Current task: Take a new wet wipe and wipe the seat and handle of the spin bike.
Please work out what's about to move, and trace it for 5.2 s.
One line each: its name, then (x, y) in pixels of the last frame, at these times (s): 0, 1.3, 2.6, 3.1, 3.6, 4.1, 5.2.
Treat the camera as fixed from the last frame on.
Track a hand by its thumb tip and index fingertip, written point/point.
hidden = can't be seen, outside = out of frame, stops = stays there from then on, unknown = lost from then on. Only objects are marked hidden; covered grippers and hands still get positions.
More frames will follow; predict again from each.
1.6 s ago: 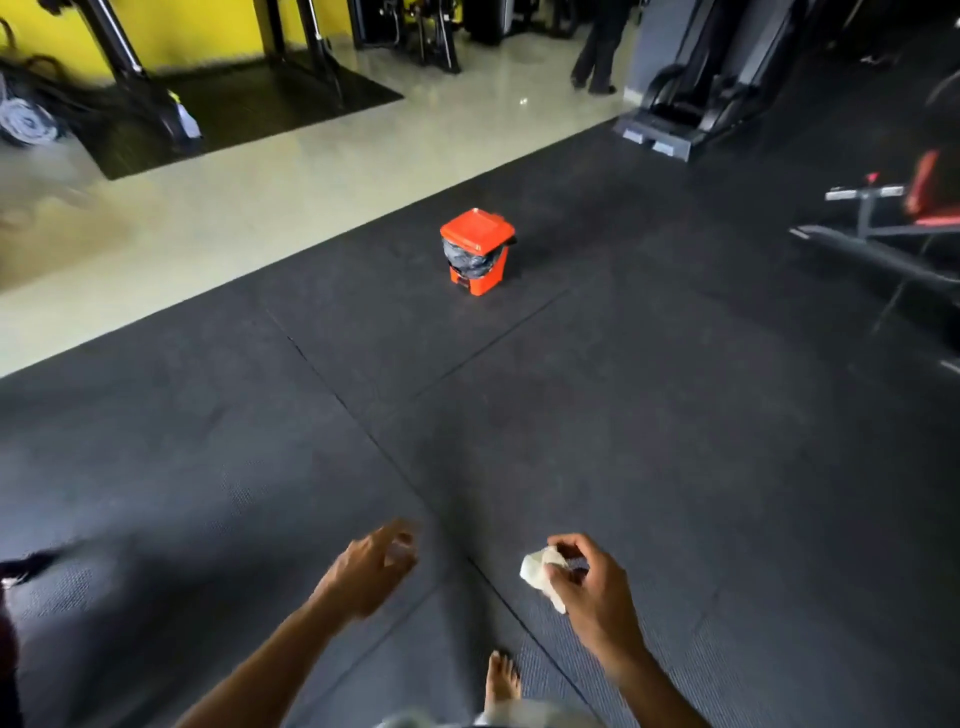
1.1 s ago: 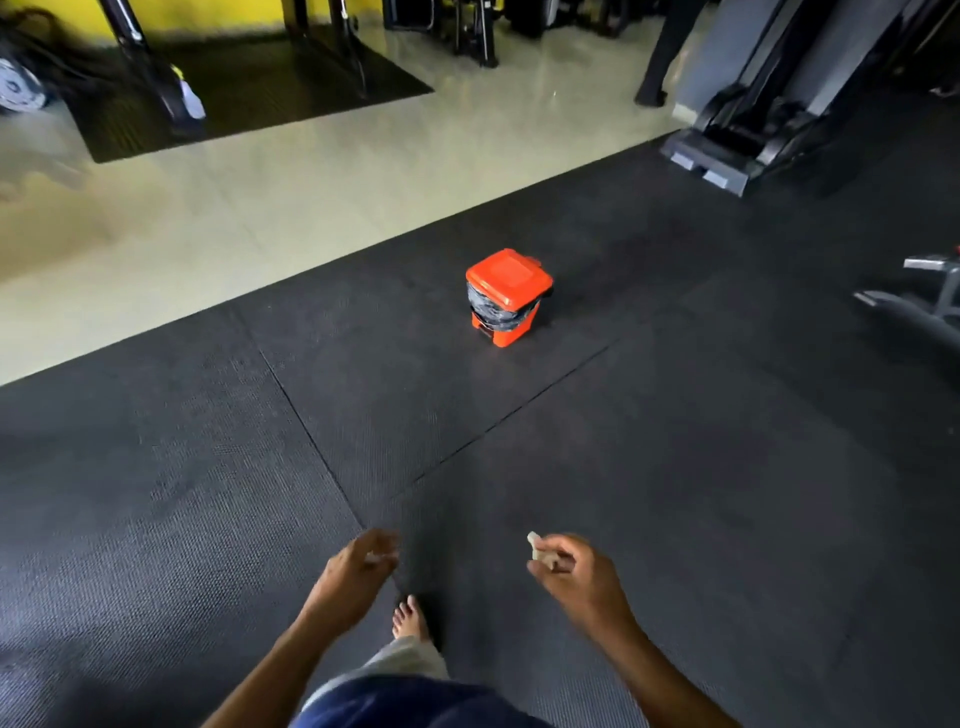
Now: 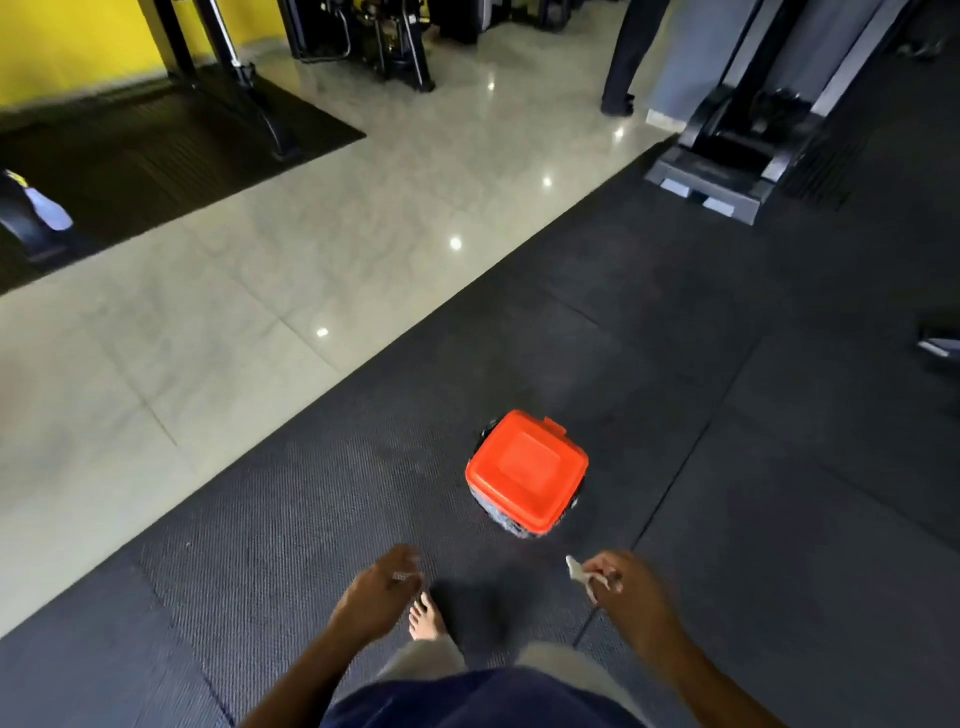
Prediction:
crumpled used white wipe: (583, 575) (551, 407) hidden hidden hidden hidden hidden
left hand: (417, 581)/(418, 561) (470, 391)/(468, 385) outside outside outside unknown
right hand: (593, 587)/(586, 590) (565, 419)/(565, 408) (24, 451)/(14, 450) outside outside unknown

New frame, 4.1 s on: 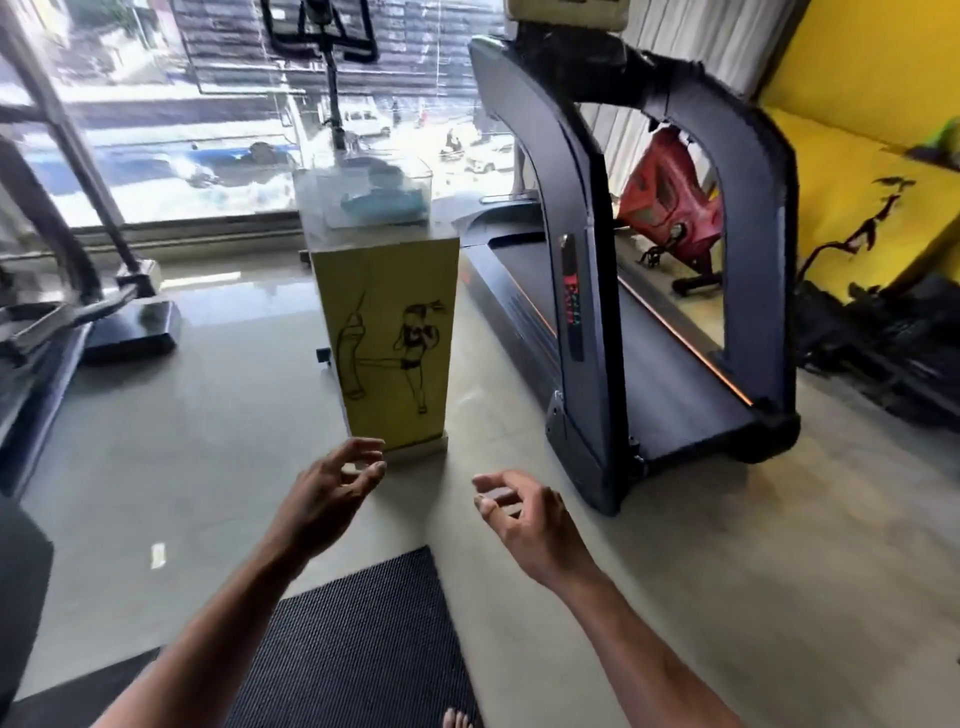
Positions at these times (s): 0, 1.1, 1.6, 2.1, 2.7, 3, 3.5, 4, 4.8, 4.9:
fresh white wet wipe: hidden hidden hidden hidden hidden hidden (389, 175) (386, 177) (368, 125) (352, 129)
left hand: (382, 454)/(388, 438) (343, 166)/(347, 158) (375, 192)/(381, 184) (371, 201)/(380, 185) (371, 197)/(380, 183) (370, 199)/(378, 189) (370, 197)/(376, 191) (383, 171)/(383, 174) (360, 117)/(360, 127) (346, 117)/(348, 127)
right hand: (477, 484)/(472, 473) (395, 175)/(392, 171) (384, 190)/(382, 193) (384, 190)/(381, 193) (381, 177)/(384, 172) (384, 183)/(377, 181) (382, 159)/(388, 161) (384, 179)/(380, 174) (372, 121)/(371, 121) (359, 129)/(360, 126)

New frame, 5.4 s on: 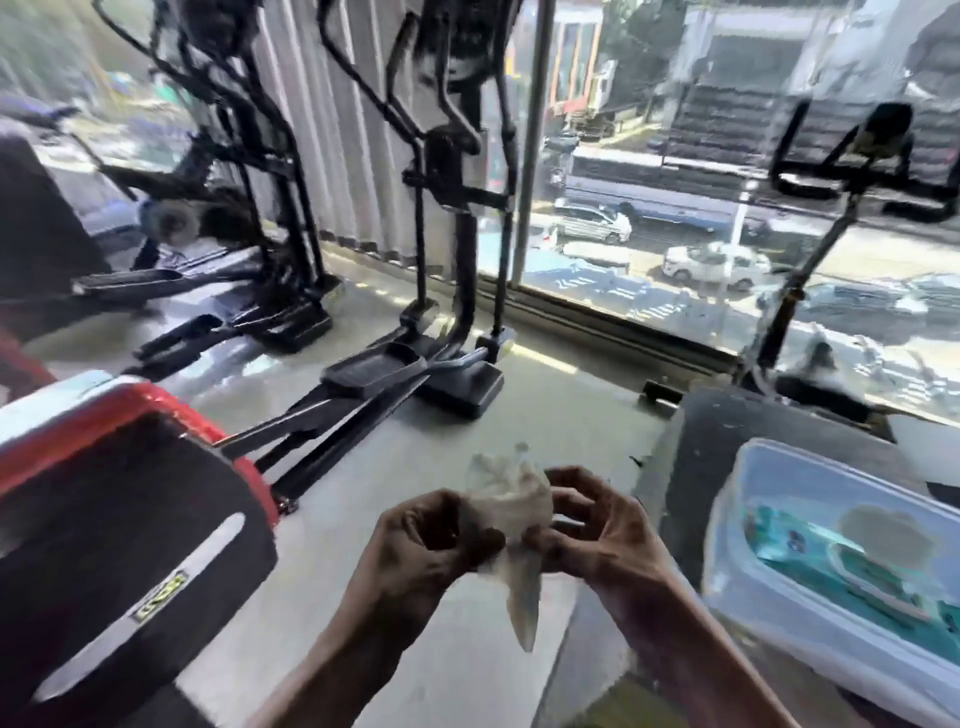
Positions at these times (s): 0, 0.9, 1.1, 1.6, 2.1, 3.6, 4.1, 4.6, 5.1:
fresh white wet wipe: (510, 528) outside outside outside outside outside outside outside outside
left hand: (489, 559)/(471, 551) outside outside outside outside outside outside outside outside
right hand: (500, 555)/(502, 502) outside outside outside outside outside outside outside outside

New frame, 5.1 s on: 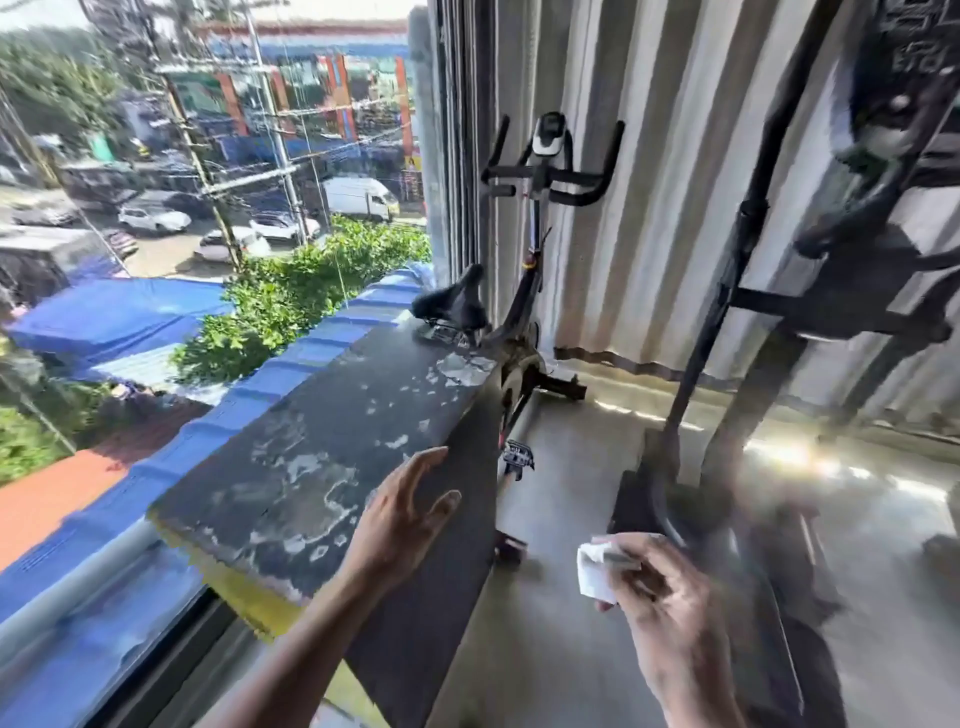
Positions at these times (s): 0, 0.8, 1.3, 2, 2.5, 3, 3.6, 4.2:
fresh white wet wipe: (603, 569) (519, 319) (462, 300) (454, 302) (458, 305) (459, 288) (469, 282) (468, 300)
left hand: (457, 493)/(447, 453) (441, 328)/(425, 308) (439, 314)/(423, 290) (432, 320)/(416, 301) (434, 320)/(420, 298) (435, 316)/(418, 300) stops
right hand: (598, 568)/(594, 558) (525, 327)/(517, 311) (474, 304)/(466, 303) (458, 295)/(456, 303) (465, 300)/(466, 305) (466, 283)/(465, 290) (473, 284)/(473, 281) (475, 300)/(469, 298)

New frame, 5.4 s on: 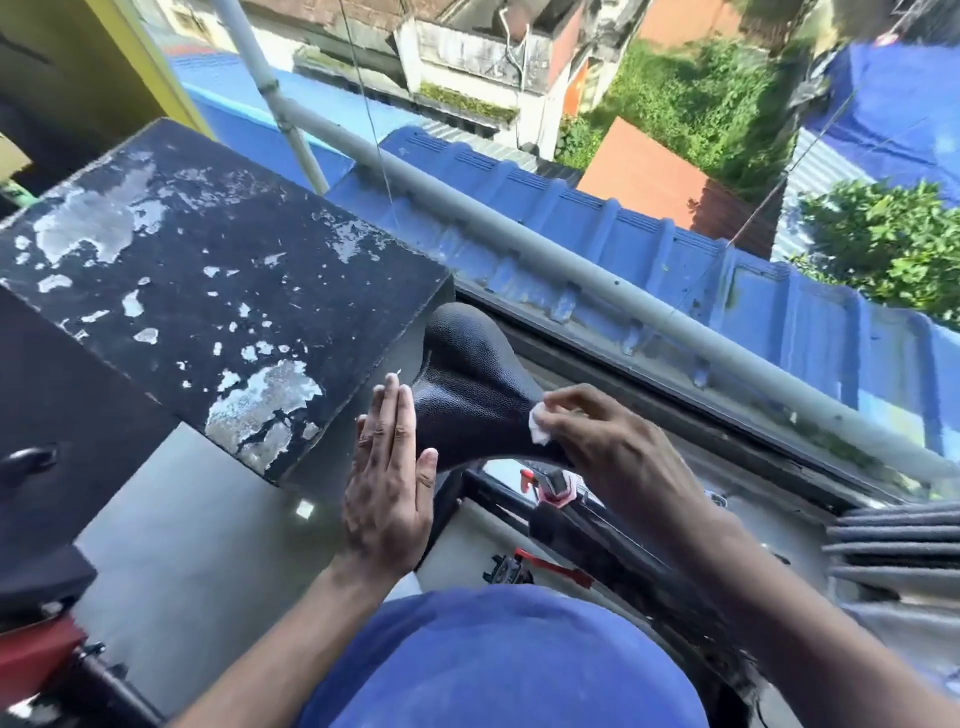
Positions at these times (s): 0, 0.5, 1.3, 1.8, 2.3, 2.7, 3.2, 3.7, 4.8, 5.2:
fresh white wet wipe: (540, 423) hidden hidden (511, 356) (434, 389) (565, 435) (736, 600) outside outside outside

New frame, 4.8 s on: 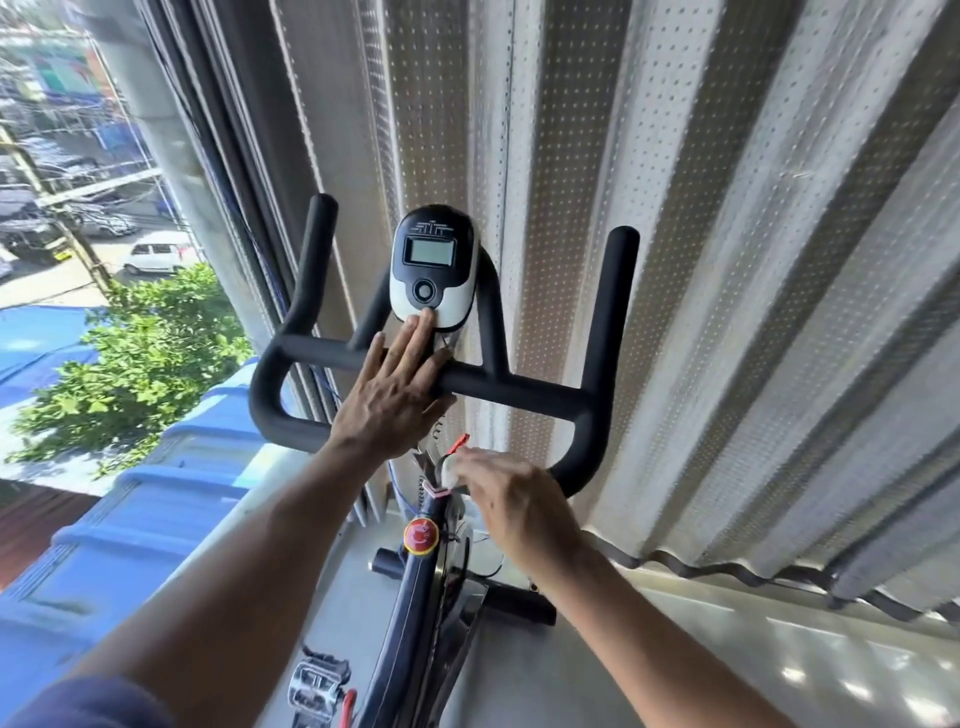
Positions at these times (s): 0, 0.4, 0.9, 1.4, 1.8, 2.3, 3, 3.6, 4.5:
fresh white wet wipe: (451, 470) (512, 472) (545, 459) (580, 446) (605, 436) (569, 437) (524, 473) (437, 469) (583, 493)
left hand: (448, 393)/(438, 346) (446, 393)/(438, 346) (459, 392)/(457, 337) (499, 379)/(501, 326) stops
right hand: (471, 479)/(456, 466) (521, 482)/(525, 467) (554, 458)/(556, 462) (569, 449)/(560, 451) (611, 448)/(611, 439) (576, 448)/(572, 425) (575, 475)/(535, 467) (464, 480)/(426, 466) (572, 487)/(561, 480)

